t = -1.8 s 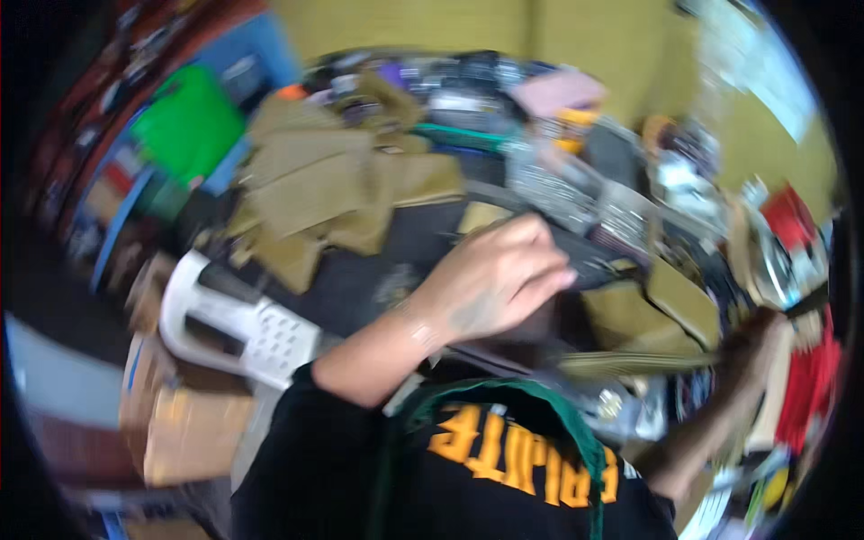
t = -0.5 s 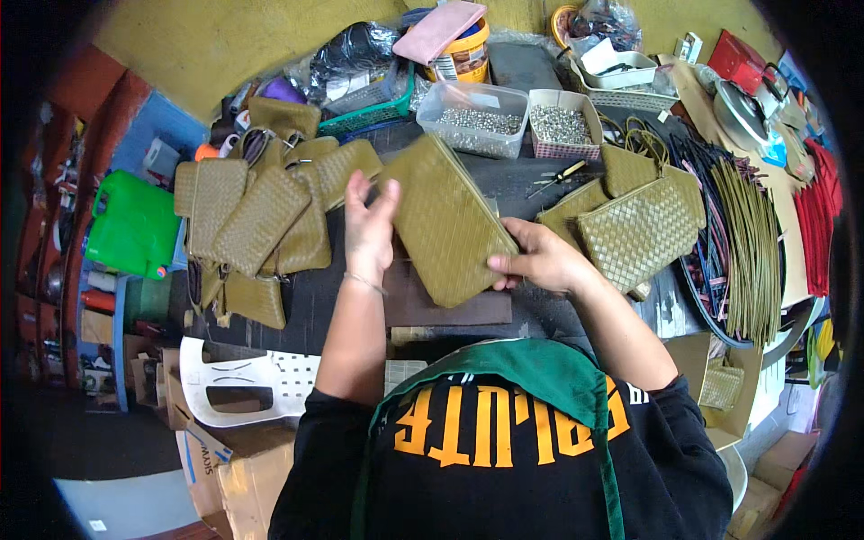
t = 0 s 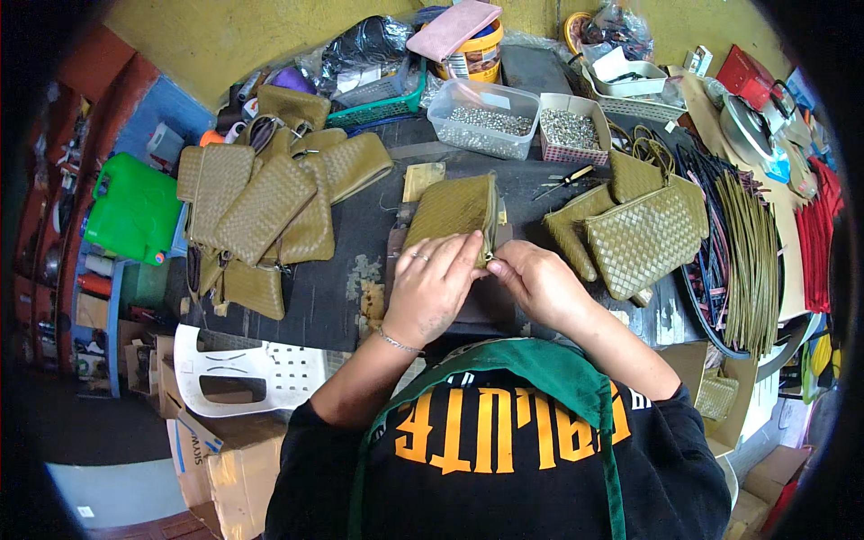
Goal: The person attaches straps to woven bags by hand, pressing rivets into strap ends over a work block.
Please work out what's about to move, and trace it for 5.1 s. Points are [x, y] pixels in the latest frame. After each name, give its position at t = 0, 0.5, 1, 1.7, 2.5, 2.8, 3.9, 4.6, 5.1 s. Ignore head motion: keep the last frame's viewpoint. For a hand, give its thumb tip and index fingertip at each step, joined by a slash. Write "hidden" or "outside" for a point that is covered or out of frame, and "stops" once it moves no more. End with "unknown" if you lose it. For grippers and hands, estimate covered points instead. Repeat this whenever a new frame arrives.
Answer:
olive woven pouch: [452, 216] [423, 320] hidden hidden hidden [461, 346] [409, 331] [423, 331] [478, 329]
olive leather strap: hidden hidden hidden hidden [592, 235] [627, 229] [587, 232] [600, 237] [565, 218]
left hand: [471, 269]/[473, 232] [337, 413]/[350, 382] [516, 316]/[514, 305] [507, 301]/[515, 314] [532, 288]/[536, 300] [500, 315]/[503, 329] [425, 283]/[429, 267] [447, 285]/[451, 272] [495, 272]/[498, 271]
right hand: [493, 267]/[502, 262] [498, 224]/[506, 239] [547, 296]/[557, 284] [735, 303]/[743, 303] [622, 189]/[618, 193] [691, 166]/[684, 166] [715, 203]/[702, 204] [730, 199]/[713, 191] [537, 253]/[530, 234]

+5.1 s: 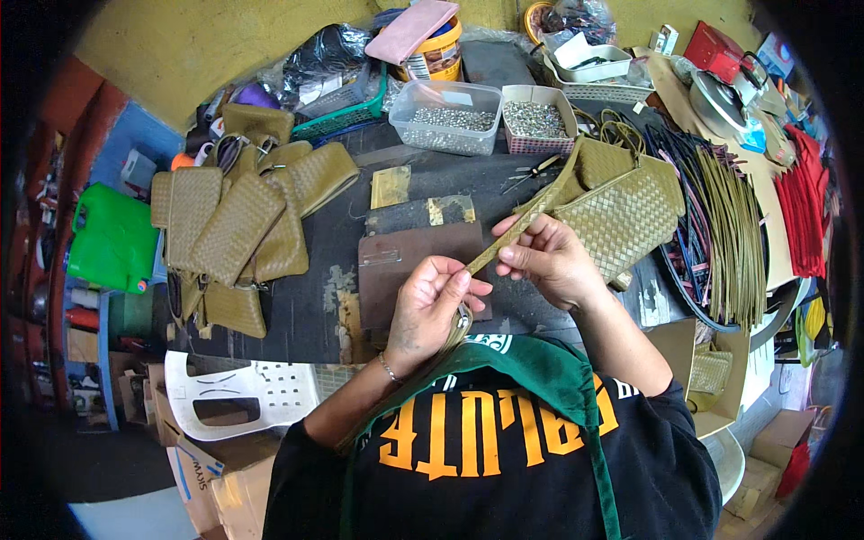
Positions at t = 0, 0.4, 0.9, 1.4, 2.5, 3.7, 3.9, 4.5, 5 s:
olive woven pouch: [455, 331] [452, 329] [442, 310] [437, 313] hidden [406, 352] [410, 349] [425, 306] [434, 317]
olive leather strap: [532, 212] [534, 216] [549, 207] [527, 219] [519, 193] [444, 208] [452, 212] [470, 206] [506, 208]
left hand: [465, 272]/[468, 271] [464, 293]/[465, 275] [447, 314]/[457, 299] [463, 308]/[468, 304] [453, 304]/[453, 299] [425, 291]/[428, 293] [430, 292]/[434, 297] [447, 291]/[444, 285] [457, 306]/[449, 296]
right hand: [506, 250]/[497, 231] [499, 259]/[490, 240] [518, 253]/[508, 236] [493, 274]/[493, 249] [469, 279]/[465, 252] [548, 112]/[549, 107] [552, 111]/[555, 109] [462, 289]/[456, 281] [468, 291]/[478, 267]

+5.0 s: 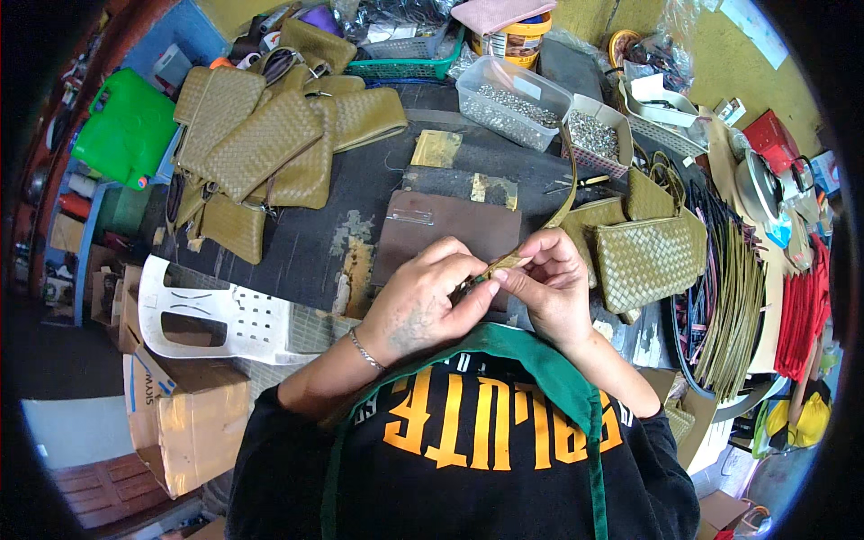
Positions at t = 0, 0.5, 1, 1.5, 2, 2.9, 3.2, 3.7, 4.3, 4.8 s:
olive woven pouch: [462, 290] hidden hidden hidden hidden hidden hidden hidden hidden [398, 299]
olive leather strap: [567, 207] [587, 256] [613, 249] [668, 315] [680, 313] [651, 390] [675, 296] [675, 288] [668, 295] [631, 374]
left hand: [489, 286]/[484, 274] [506, 336]/[500, 327] [502, 331]/[498, 323] [503, 324]/[499, 310] [491, 318]/[490, 309] [484, 319]/[480, 304] [503, 323]/[502, 289] [504, 308]/[495, 296] [497, 308]/[491, 298] [500, 322]/[501, 309]
right hand: [503, 275]/[520, 254] [573, 165]/[582, 144] [661, 139]/[665, 131] [632, 173]/[628, 163] [525, 303]/[519, 283] [513, 326]/[526, 307] [511, 310]/[532, 280] [525, 310]/[531, 275] [517, 306]/[536, 280] [516, 324]/[543, 322]

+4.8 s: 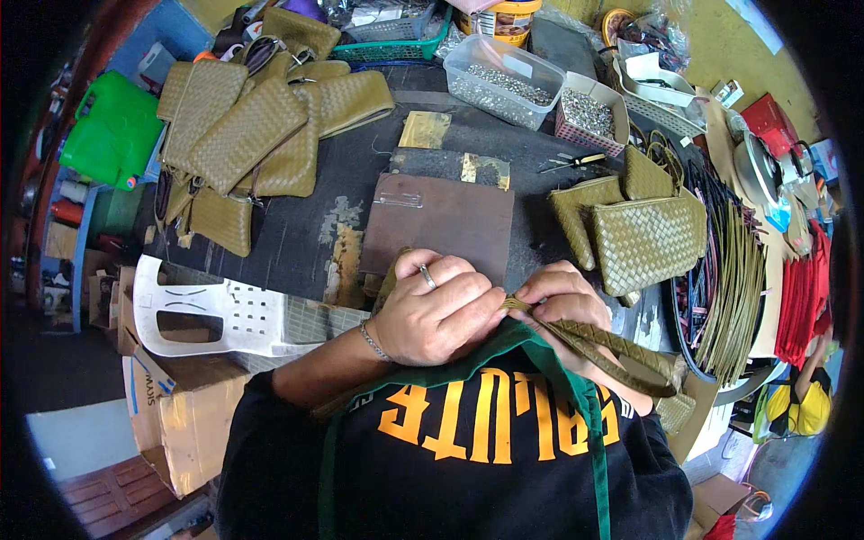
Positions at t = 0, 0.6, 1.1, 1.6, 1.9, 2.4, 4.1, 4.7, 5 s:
olive woven pouch: [386, 288] hidden hidden hidden hidden hidden hidden [464, 295] hidden
olive leather strap: [635, 364] [644, 287] [615, 238] [616, 238] [612, 234] [615, 241] [622, 366] [649, 233] [634, 208]
left hand: [494, 309]/[495, 296] [484, 305]/[484, 292] [453, 289]/[463, 267] [460, 292]/[473, 267] [455, 296]/[468, 270] [468, 292]/[475, 268] [484, 337]/[496, 318] [505, 317]/[497, 231] [508, 325]/[515, 250]
right hand: [512, 311]/[540, 309] [538, 237]/[521, 209] [528, 112]/[531, 113] [533, 98]/[534, 100] [523, 103]/[527, 106] [506, 92]/[506, 89] [521, 330]/[515, 315] [498, 303]/[503, 281] [497, 298]/[500, 281]

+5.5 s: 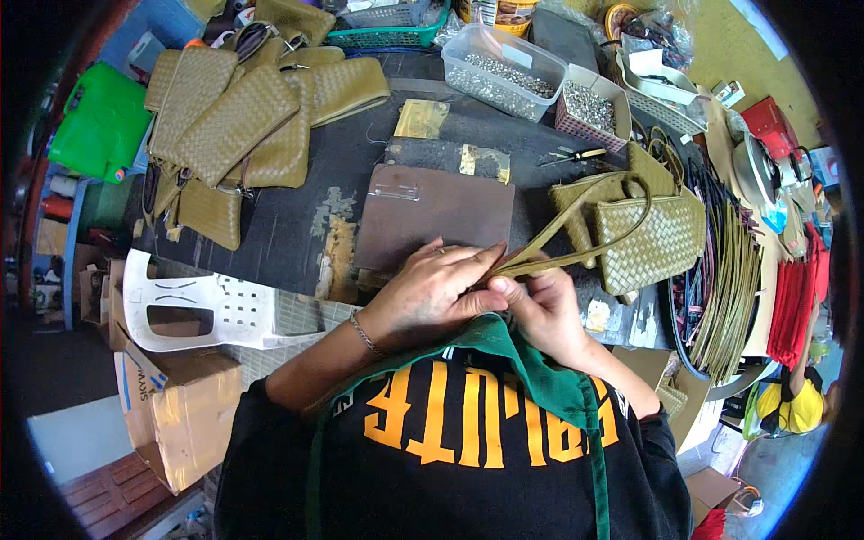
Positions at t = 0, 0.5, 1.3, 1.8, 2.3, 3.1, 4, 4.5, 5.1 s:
olive woven pouch: hidden hidden [528, 294] [645, 242] [672, 246] stops
olive woven pouch: [238, 123] [238, 123] [238, 123] [235, 122] [278, 86] [493, 158] [448, 214] [459, 266] [457, 278]
olive leather strap: [614, 182] [573, 233] [782, 246] hidden hidden hidden hidden hidden hidden
left hand: [494, 303]/[500, 244] [493, 281]/[489, 277] [475, 177]/[502, 192] [254, 140]/[234, 129] [253, 84]/[241, 90] [474, 242]/[488, 184] [373, 310]/[359, 278] [506, 249]/[507, 217] [482, 223]/[483, 246]
right hand: [497, 287]/[496, 265] [520, 264]/[515, 247] [742, 265]/[717, 245] [699, 182]/[701, 190] [663, 219]/[673, 200] [488, 219]/[490, 211] [546, 122]/[542, 135] [500, 221]/[511, 218] [731, 326]/[731, 332]

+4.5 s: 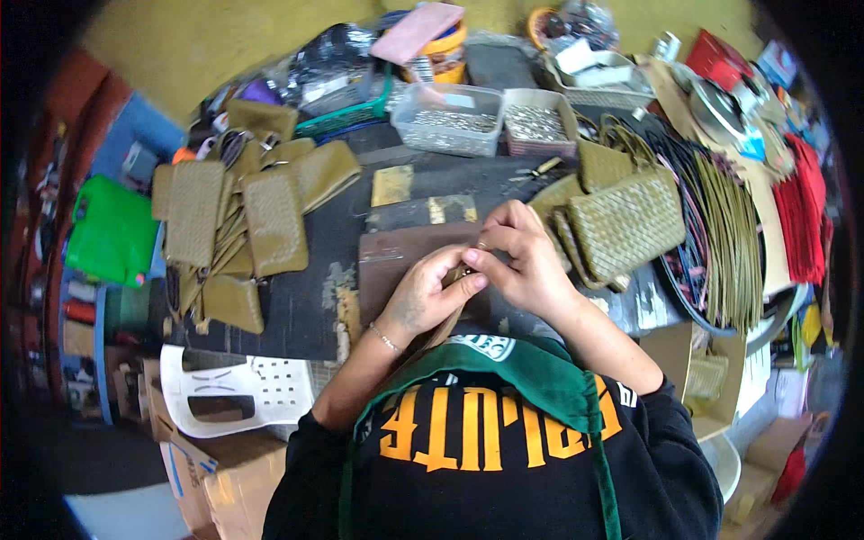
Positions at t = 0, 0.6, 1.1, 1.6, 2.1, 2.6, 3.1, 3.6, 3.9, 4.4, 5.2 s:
olive woven pouch: [445, 304] [478, 313] [482, 304] [456, 319] [432, 334] [409, 347] [400, 342] [398, 326] [410, 321] [409, 323] [425, 320]
olive leather strap: hidden hidden hidden [599, 208] [587, 207] [530, 194] [510, 211] [522, 238] [537, 238] [535, 237] [548, 240]
left hand: [484, 278]/[480, 251] [457, 263]/[464, 282] [465, 269]/[473, 281] [512, 282]/[526, 277] [480, 294]/[482, 305] [406, 285]/[411, 295] [392, 273]/[400, 283] [374, 258]/[378, 261] [385, 252]/[389, 254] [387, 255]/[392, 253] [409, 278]/[408, 271]
right hand: [471, 256]/[482, 251] [742, 277]/[745, 283] [721, 280]/[727, 286] [597, 211]/[579, 205] [646, 154]/[627, 151] [671, 153]/[655, 147] [624, 192]/[624, 177] [650, 262]/[646, 261] [655, 238]/[646, 237] [660, 240]/[654, 237] [670, 221]/[669, 204]

